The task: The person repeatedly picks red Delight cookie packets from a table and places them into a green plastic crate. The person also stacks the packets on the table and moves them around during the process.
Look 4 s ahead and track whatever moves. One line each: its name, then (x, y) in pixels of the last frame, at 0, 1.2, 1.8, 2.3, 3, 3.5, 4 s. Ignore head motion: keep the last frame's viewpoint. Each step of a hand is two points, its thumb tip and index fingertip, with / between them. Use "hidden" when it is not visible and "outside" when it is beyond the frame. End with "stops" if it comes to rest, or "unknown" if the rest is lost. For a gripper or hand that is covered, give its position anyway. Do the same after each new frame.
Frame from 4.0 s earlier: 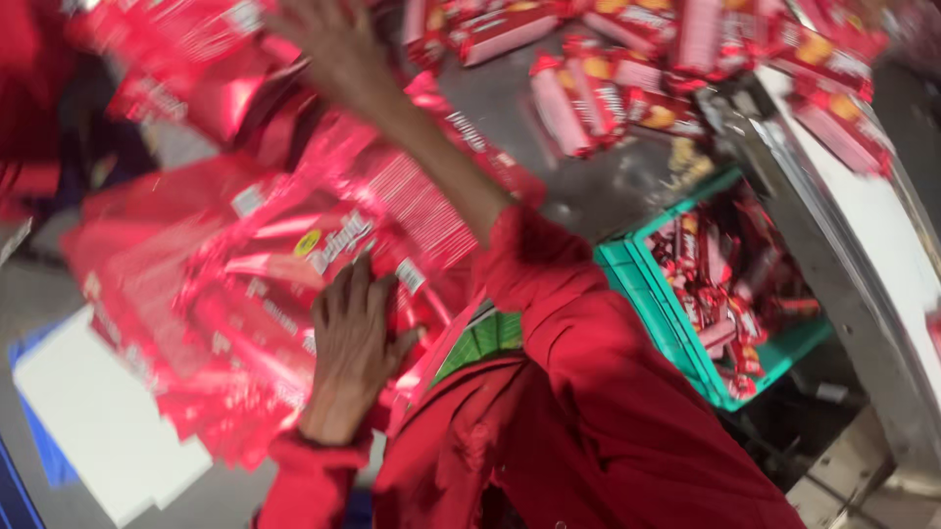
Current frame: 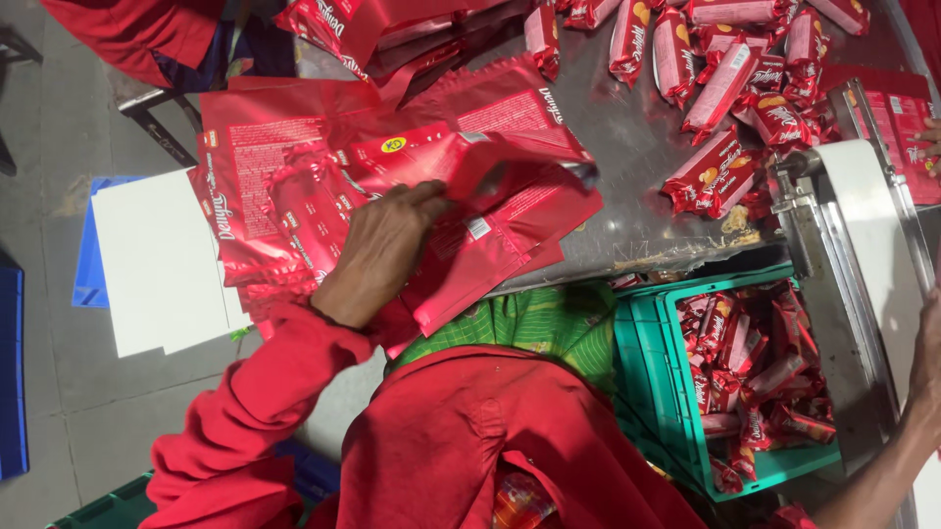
red Delight foil pouch: (493, 206) (551, 233) (556, 192) (527, 165) (538, 162) stops
white card insert: hidden hidden (580, 247) (557, 229) (510, 192) (512, 190) (519, 200)
red Delight cookie packet: (700, 168) (700, 168) (700, 168) (700, 168) (656, 148) (542, 242) hidden
red Delight cookie packet: (731, 182) (731, 182) (731, 182) (731, 182) (731, 182) (731, 182) (693, 135)
left hand: (421, 230)/(451, 201) (532, 347)/(566, 320) (519, 267)/(569, 176) (490, 266)/(532, 202) (440, 210)/(481, 159) (440, 210)/(489, 151) (441, 219)/(490, 160)

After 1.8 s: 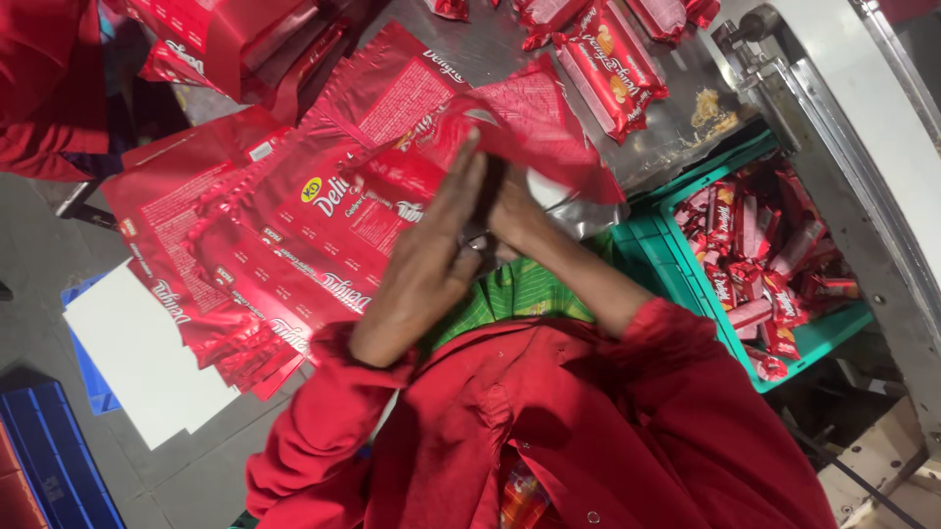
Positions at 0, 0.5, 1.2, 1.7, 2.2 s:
red Delight foil pouch: (493, 147) (459, 124) (454, 129) stops
white card insert: (545, 188) (510, 183) (436, 171) (435, 171) (446, 179)
red Delight cookie packet: (598, 85) (598, 85) (574, 68) (429, 264) hidden
red Delight cookie packet: (628, 56) (628, 56) (628, 56) (628, 56) (622, 29)
left hand: (471, 249)/(480, 142) (451, 248)/(464, 172) (372, 216)/(391, 149) (370, 217)/(392, 140) (374, 227)/(398, 149)
right hand: (455, 185)/(458, 148) (421, 196)/(419, 167) (577, 102)/(605, 37) (477, 240)/(458, 191) (617, 78)/(643, 25)

